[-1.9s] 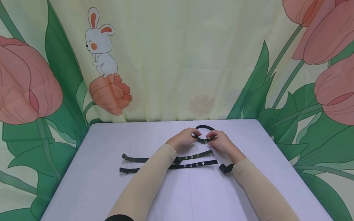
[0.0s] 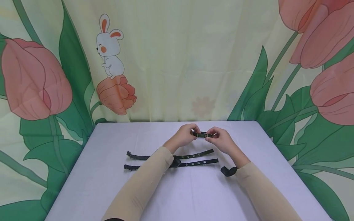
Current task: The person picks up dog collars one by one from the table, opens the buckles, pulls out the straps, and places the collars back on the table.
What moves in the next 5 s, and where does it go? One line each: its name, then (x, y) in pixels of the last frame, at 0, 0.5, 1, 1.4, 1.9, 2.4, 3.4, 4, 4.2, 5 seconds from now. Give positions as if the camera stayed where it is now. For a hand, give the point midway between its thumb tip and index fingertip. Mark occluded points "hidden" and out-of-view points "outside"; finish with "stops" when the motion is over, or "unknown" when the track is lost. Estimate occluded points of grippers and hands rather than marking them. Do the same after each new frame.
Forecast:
black dog collar with metal buckle: (203, 134) (199, 140) (198, 142) (194, 145) (190, 149) (189, 150) (184, 149) (182, 150) (181, 150) (178, 150)
left hand: (200, 136) (198, 137) (196, 135) (194, 136) (192, 137) (190, 137) (187, 137) (185, 136) (185, 135) (182, 134)
right hand: (208, 137) (206, 136) (204, 136) (201, 137) (197, 136) (194, 138) (190, 136) (190, 134) stops

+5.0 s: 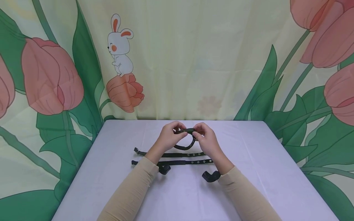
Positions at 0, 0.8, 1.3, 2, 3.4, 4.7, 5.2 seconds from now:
black dog collar with metal buckle: (184, 148) (182, 150) (182, 150) (182, 151) (182, 150) (182, 155) (182, 155)

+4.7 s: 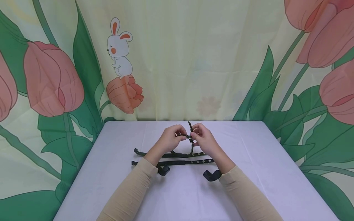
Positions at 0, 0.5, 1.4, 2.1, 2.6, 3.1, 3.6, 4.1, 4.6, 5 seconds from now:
left hand: (188, 137) (187, 135) (184, 132) (181, 132) (179, 131) (178, 131) (178, 133) (175, 132) (168, 132) (165, 134)

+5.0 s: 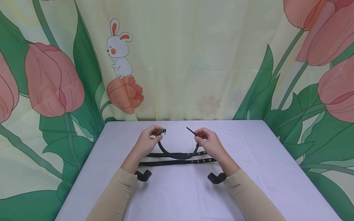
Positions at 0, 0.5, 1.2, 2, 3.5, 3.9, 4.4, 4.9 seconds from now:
black dog collar with metal buckle: (179, 157) (176, 158) (176, 163) (177, 168) (174, 170) stops
left hand: (165, 133) (159, 135) (156, 139) (154, 144) (142, 155) (139, 157) (135, 160) (133, 163)
right hand: (196, 137) (200, 138) (203, 140) (207, 143) (217, 155) (218, 155) (219, 157) (221, 160)

